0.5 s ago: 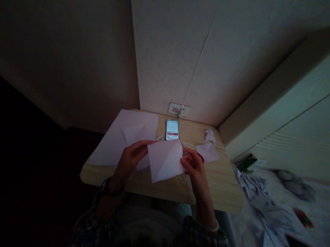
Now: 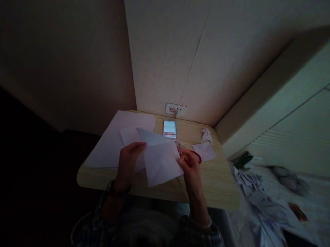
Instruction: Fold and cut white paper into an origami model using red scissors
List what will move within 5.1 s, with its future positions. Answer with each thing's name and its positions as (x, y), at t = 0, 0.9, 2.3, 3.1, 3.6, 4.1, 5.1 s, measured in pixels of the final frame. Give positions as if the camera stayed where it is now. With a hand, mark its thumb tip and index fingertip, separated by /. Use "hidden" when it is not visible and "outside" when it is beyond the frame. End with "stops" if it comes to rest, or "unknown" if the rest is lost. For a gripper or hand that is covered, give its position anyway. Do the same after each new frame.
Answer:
creased white origami paper: (160, 156) (166, 152) (156, 174) (162, 169) (158, 166) (157, 165) (163, 165)
left hand: (147, 146)/(147, 146) (155, 148)/(153, 148) (151, 152)/(156, 153) unknown
right hand: (177, 158)/(178, 152) (179, 151)/(181, 151) (171, 177)/(156, 170) (167, 181)/(159, 167) (169, 175)/(155, 169) (168, 171)/(159, 169) (173, 158)/(175, 154)

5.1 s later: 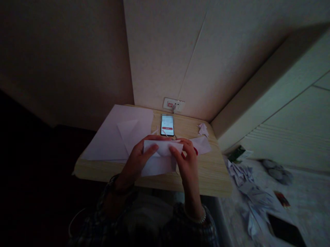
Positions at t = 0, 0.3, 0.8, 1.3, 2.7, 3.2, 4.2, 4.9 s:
creased white origami paper: (162, 154) (163, 154) (165, 153) (166, 154) (165, 161) (163, 157) (169, 150) (171, 148)
left hand: (161, 145)/(162, 139) (163, 146)/(164, 139) (159, 143)/(162, 141) (156, 143)/(162, 142) (160, 150)/(161, 153) (154, 147)/(156, 149) (154, 142)/(153, 143) (156, 143)/(155, 144)
right hand: (172, 147)/(173, 144) (173, 146)/(172, 148) (176, 146)/(177, 152) (178, 145)/(180, 148) (174, 149)/(173, 153) (170, 151)/(172, 157) (179, 153)/(180, 146) (170, 149)/(171, 147)

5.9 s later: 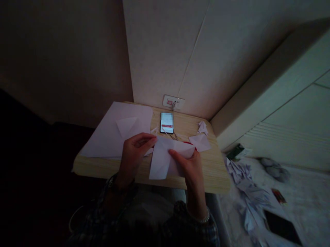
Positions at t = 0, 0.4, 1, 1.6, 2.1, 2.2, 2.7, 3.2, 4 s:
creased white origami paper: (168, 155) (169, 152) (173, 151) (166, 142) (168, 144) (168, 144) (166, 142) (167, 142) (162, 137)
left hand: (157, 139)/(156, 139) (161, 142)/(156, 151) (161, 144)/(158, 153) (150, 139)/(153, 145) (155, 141)/(156, 148) (155, 141)/(157, 147) (154, 140)/(156, 147) (154, 140)/(155, 147) (145, 136)/(147, 143)
right hand: (170, 149)/(173, 148) (170, 147)/(173, 146) (173, 146)/(176, 147) (170, 147)/(169, 144) (171, 144)/(171, 150) (172, 144)/(172, 149) (166, 146)/(167, 155) (169, 145)/(167, 156) (157, 148)/(157, 153)

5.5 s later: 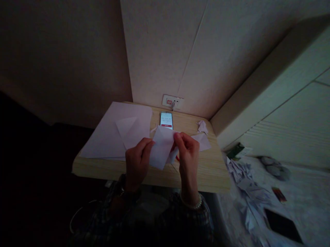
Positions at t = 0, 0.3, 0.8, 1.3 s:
creased white origami paper: (163, 147) (165, 148) (161, 172) (162, 136)
left hand: (151, 142)/(154, 147) (153, 142)/(155, 148) (161, 148)/(164, 144) (147, 136)/(148, 147)
right hand: (173, 133)/(172, 145) (183, 132)/(178, 137) (175, 151)/(172, 146) (173, 142)/(174, 146)

